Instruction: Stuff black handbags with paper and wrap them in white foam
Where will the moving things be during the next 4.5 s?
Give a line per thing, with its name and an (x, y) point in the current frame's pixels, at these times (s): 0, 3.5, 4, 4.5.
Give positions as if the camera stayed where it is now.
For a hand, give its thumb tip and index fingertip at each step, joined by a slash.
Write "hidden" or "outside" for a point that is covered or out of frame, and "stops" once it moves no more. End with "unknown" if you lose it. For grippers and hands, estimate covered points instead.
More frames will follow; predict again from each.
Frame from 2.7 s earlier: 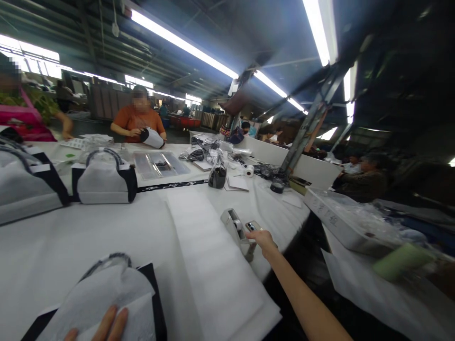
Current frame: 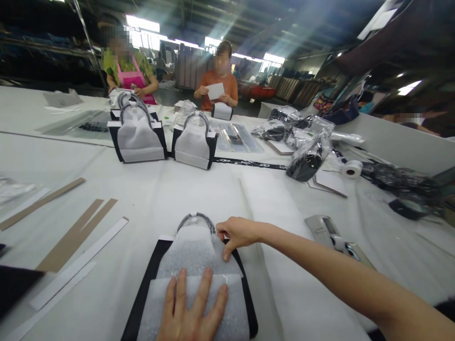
black handbag wrapped in white foam: (192, 292) hidden (198, 298) (197, 305)
right hand: (225, 257)/(224, 240) (400, 316)/(397, 317) unknown

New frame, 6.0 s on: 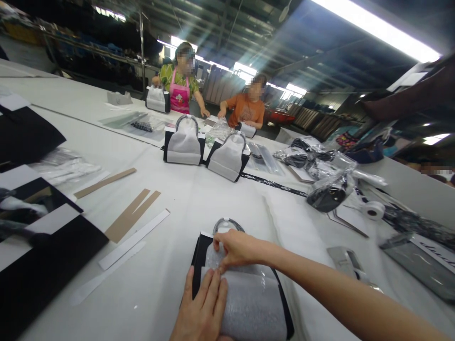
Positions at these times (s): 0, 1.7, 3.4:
black handbag wrapped in white foam: (240, 294) (241, 301) (213, 199)
left hand: (234, 333)/(226, 281) (228, 300)/(212, 259) (191, 193)/(185, 193)
right hand: (219, 268)/(218, 250) (285, 291)/(269, 274) (234, 215)/(234, 205)

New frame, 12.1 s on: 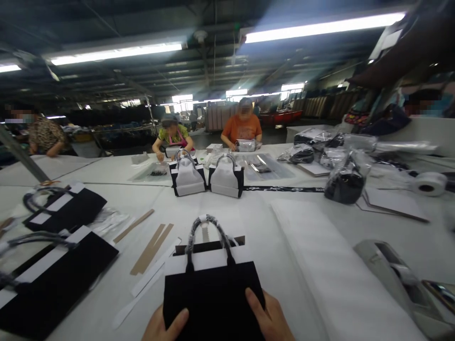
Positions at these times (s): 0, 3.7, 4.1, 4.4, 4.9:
black handbag with wrapped handles: (212, 298) (232, 255) (233, 254) stops
white foam sheet: (220, 232) (220, 232) (237, 206) (240, 212) (241, 216)
left hand: (188, 303)/(189, 296) (232, 226)/(233, 227) unknown
right hand: (247, 288)/(237, 288) (243, 220)/(238, 221) (246, 231)/(235, 232) (239, 227)/(238, 231) (241, 229)/(237, 229)

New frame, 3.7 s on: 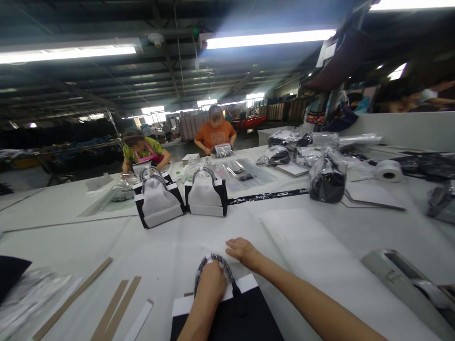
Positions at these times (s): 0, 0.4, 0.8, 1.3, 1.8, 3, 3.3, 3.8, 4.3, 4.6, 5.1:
black handbag with wrapped handles: (224, 317) (226, 316) (228, 315) (229, 320) (227, 316) (228, 331) (220, 336) outside outside outside outside
white foam sheet: (213, 242) (221, 250) (226, 262) (226, 267) (223, 268) (216, 284) (220, 275) (224, 281) (219, 277) (215, 293) (218, 311)
right hand: (232, 252)/(226, 254) (238, 268)/(224, 272) (228, 264)/(227, 270) (232, 267)/(226, 267) (234, 271)/(221, 272) (213, 315)/(214, 306) (215, 312)/(214, 305) (219, 311)/(220, 315) (231, 298)/(225, 302) (244, 312)/(220, 299) outside/(223, 333)

